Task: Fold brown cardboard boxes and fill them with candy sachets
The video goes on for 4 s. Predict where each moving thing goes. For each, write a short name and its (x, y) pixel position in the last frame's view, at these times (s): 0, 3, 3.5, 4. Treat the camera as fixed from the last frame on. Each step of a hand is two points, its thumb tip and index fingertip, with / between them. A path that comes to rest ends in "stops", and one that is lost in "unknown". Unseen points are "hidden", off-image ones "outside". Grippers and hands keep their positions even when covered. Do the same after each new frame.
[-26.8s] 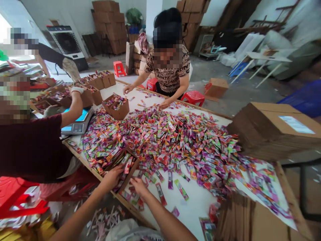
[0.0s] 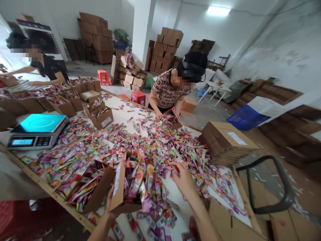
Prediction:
brown cardboard box: (125, 185) (96, 189) stops
brown cardboard box: hidden (173, 186) (160, 207) (145, 223)
left hand: (117, 187)/(124, 187) (157, 194)/(152, 185) (130, 182)/(129, 177) (136, 217)/(134, 190)

